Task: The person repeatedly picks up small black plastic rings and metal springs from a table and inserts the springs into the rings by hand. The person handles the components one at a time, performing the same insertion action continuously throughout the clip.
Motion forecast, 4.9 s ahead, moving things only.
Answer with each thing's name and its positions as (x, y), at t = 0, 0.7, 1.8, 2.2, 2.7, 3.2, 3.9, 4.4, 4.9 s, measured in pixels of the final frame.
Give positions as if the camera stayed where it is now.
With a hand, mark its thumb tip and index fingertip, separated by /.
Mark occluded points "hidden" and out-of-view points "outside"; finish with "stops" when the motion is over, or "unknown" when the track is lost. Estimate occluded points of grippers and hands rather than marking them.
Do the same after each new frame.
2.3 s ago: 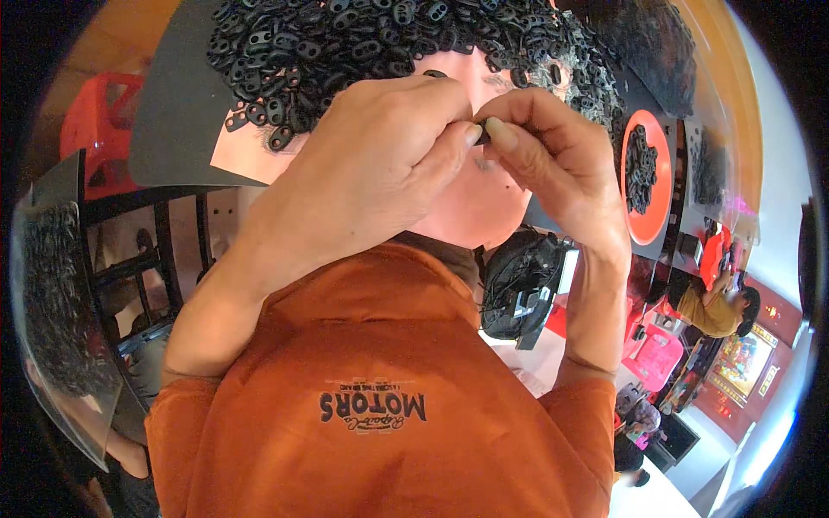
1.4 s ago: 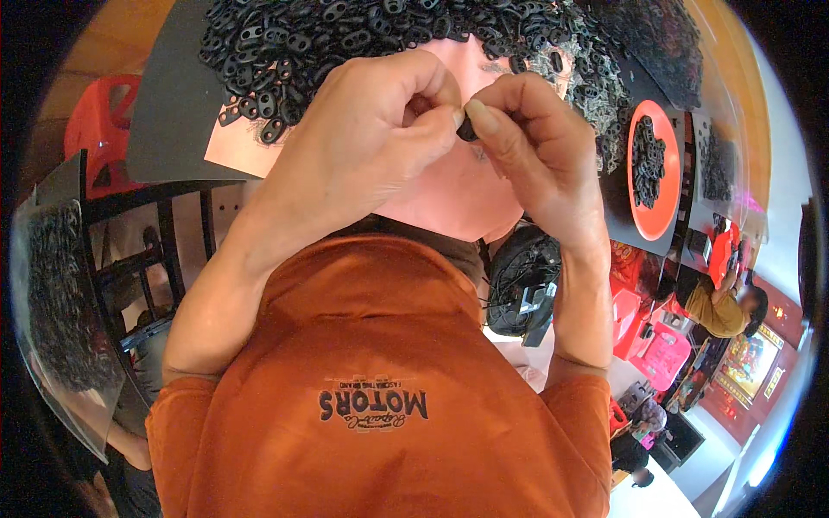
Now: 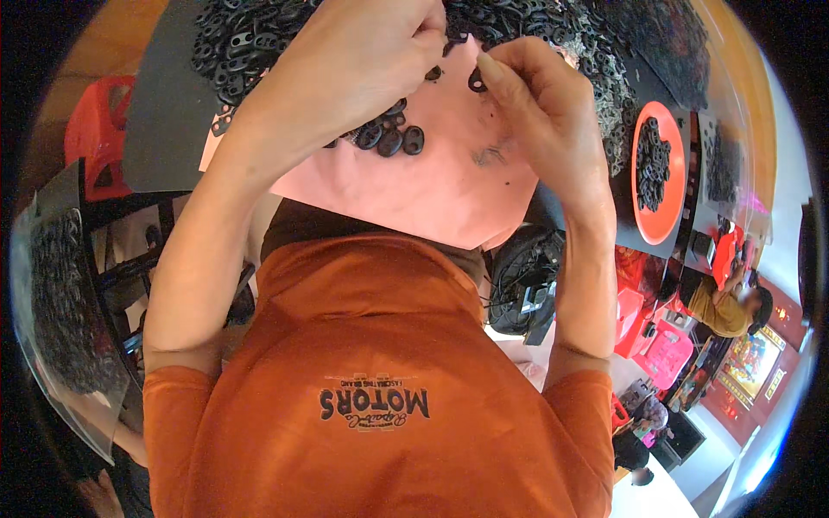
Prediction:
flat black two-hole plastic insert: hidden (443, 54) (446, 139) (444, 178) (450, 186) (455, 193) (454, 168) (457, 158) (459, 156)
left hand: (455, 32)/(438, 37) (356, 56)/(359, 69) (435, 162)/(422, 164) (427, 181)/(412, 187) (423, 219)/(411, 217) (438, 199)/(429, 201) (446, 164)/(443, 175) (453, 156)/(455, 161) (456, 160)/(457, 158)
right hand: (485, 68)/(488, 71) (454, 64)/(447, 41) (453, 148)/(457, 140) (460, 184)/(464, 177) (449, 223)/(448, 209) (507, 164)/(510, 153) (496, 117)/(504, 113) (490, 140)/(495, 133) (489, 137)/(485, 138)

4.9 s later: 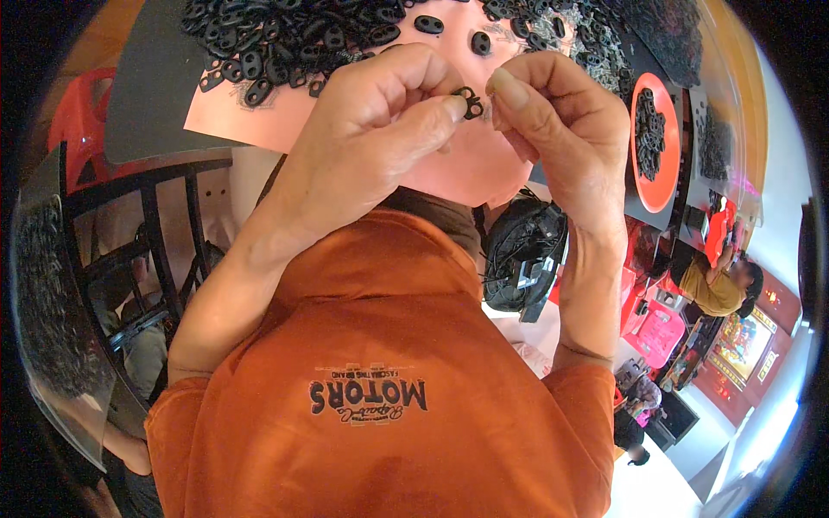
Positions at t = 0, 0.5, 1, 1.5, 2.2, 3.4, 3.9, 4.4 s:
black oval plastic shell: (481, 43) (481, 43) (481, 43) (481, 43) (481, 43) (449, 51) (481, 74) (438, 104)
flat black two-hole plastic insert: (469, 104) (470, 104) (463, 101) (460, 101) (465, 118) (457, 112) (445, 107) (417, 88)
small metal spring: hidden hidden hidden hidden (481, 114) (477, 108) (465, 100) (435, 78)
left hand: (467, 106)/(465, 106) (473, 110)/(470, 107) (457, 104)/(460, 108) (453, 104)/(457, 105) (451, 124)/(452, 126) (443, 120)/(441, 124) (428, 108)/(434, 112) (395, 78)/(413, 88)
right hand: (501, 84)/(494, 89) (490, 86)/(483, 90) (486, 95)/(479, 94) (479, 105)/(484, 91) (494, 106)/(502, 99) (450, 57)/(472, 49) (486, 55)/(490, 94) (445, 72)/(444, 121)

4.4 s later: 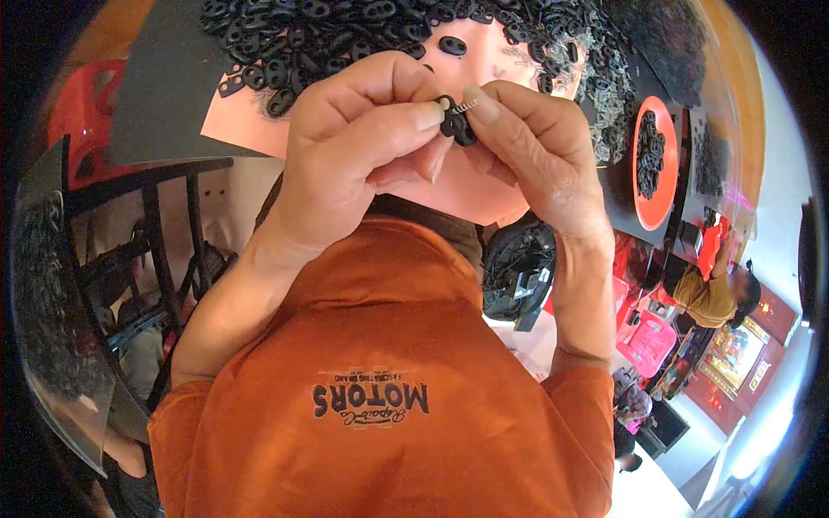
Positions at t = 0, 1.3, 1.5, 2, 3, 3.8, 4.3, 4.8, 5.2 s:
black oval plastic shell: (462, 129) (499, 118) (502, 120) (504, 126) (492, 123) (500, 114) (494, 141) (496, 141) (498, 155)
flat black two-hole plastic insert: (447, 115) (451, 119) (458, 125) (470, 132) (476, 127) (485, 117) (482, 144) (490, 150) (493, 164)
small metal spring: (465, 106) (470, 112) (477, 120) (487, 129) hidden hidden hidden hidden hidden
left hand: (429, 104)/(442, 114) (434, 100)/(445, 118) (447, 106)/(454, 119) (468, 122)/(460, 132) (482, 127)/(477, 128) (471, 106)/(481, 112) (485, 117)/(484, 141) (482, 117)/(475, 149) (486, 140)/(477, 166)
right hand: (473, 99)/(465, 144) (509, 96)/(478, 109) (516, 99)/(485, 112) (512, 103)/(495, 123) (499, 106)/(487, 120) (459, 141)/(481, 91) (467, 164)/(479, 101) (473, 164)/(492, 109) (463, 190)/(493, 133)

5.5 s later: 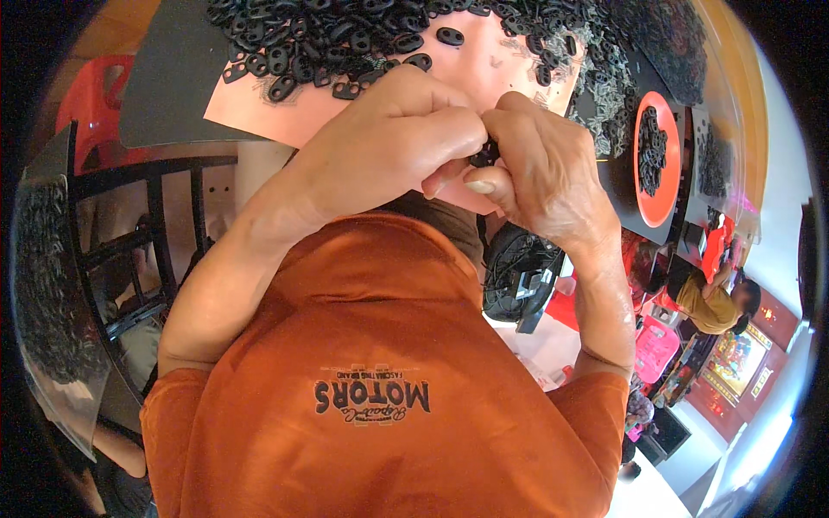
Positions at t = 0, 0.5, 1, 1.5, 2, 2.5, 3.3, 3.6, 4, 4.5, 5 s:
black oval plastic shell: (487, 153) (478, 148) (480, 143) (483, 145) (478, 120) hidden hidden hidden hidden hidden hidden
black oval plastic shell: (449, 36) (449, 36) (449, 36) (449, 36) (449, 36) (449, 36) (445, 34) (468, 31) (462, 40) (456, 33) (456, 34)
left hand: (481, 142)/(472, 167) (468, 131)/(440, 168) (465, 131)/(431, 164) (474, 133)/(456, 162) (482, 135)/(473, 146) (457, 153)/(453, 162) (467, 185)/(451, 188) (468, 182)/(451, 188) (469, 182)/(448, 188) stops
right hand: (452, 191)/(493, 139) (437, 177)/(486, 146) (481, 151)/(492, 136) (501, 129)/(486, 145) (493, 126)/(503, 140) (664, 144)/(653, 152) (474, 52)/(467, 30) (494, 50)/(495, 32) (515, 90)/(519, 79) (465, 41)/(481, 32) (536, 80)/(541, 67)

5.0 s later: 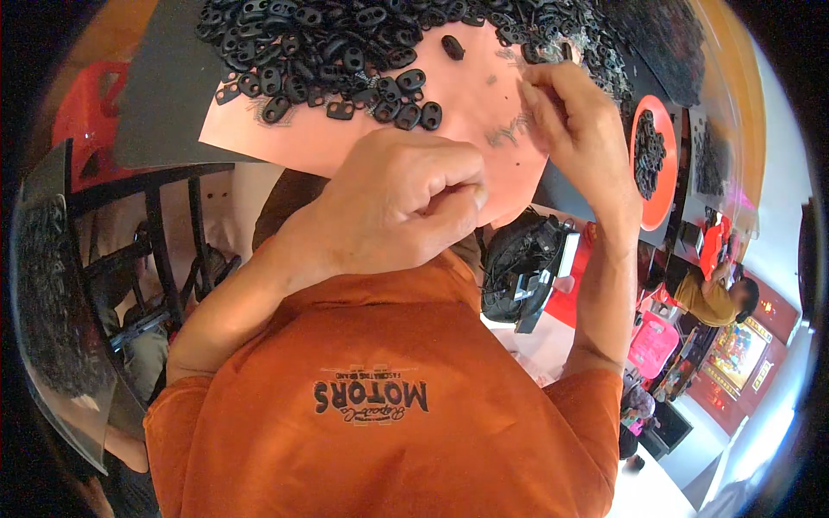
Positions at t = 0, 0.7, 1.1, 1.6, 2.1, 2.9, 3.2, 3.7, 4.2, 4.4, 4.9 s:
flat black two-hole plastic insert: hidden hidden hidden hidden hidden hidden hidden (498, 56) (489, 78) (488, 93) (488, 93)
right hand: (533, 91)/(539, 77) (503, 90)/(517, 82) (500, 90)/(514, 84) (503, 86)/(506, 72) (504, 93)/(511, 77) (553, 60)/(558, 52) (524, 54)/(510, 28) (508, 71)/(508, 50) (498, 63)/(492, 39) (498, 85)/(493, 60) (482, 80)/(469, 49)

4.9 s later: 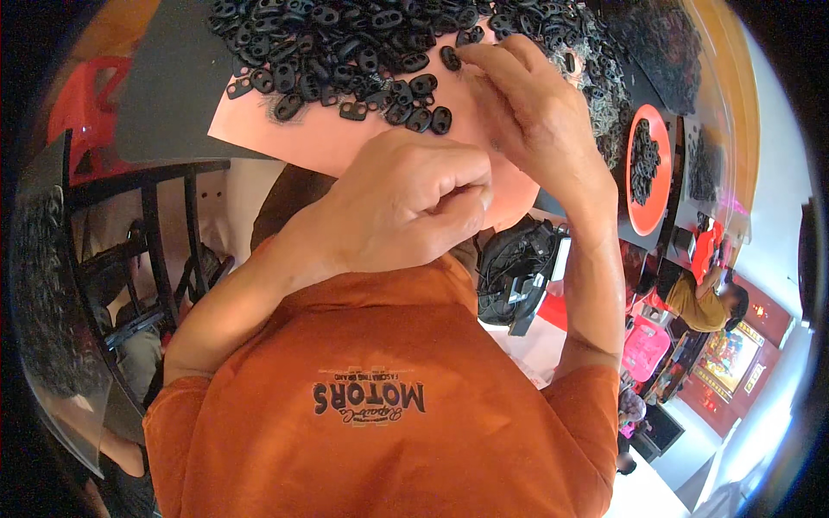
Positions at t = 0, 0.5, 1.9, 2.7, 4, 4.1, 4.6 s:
flat black two-hole plastic insert: (494, 100) (494, 100) (494, 100) hidden (511, 88) stops
right hand: (489, 88)/(478, 57) (496, 90)/(478, 58) (529, 107)/(530, 86) (471, 79)/(478, 66) (529, 98)/(527, 87) (529, 100)/(527, 87) (536, 94)/(538, 79)

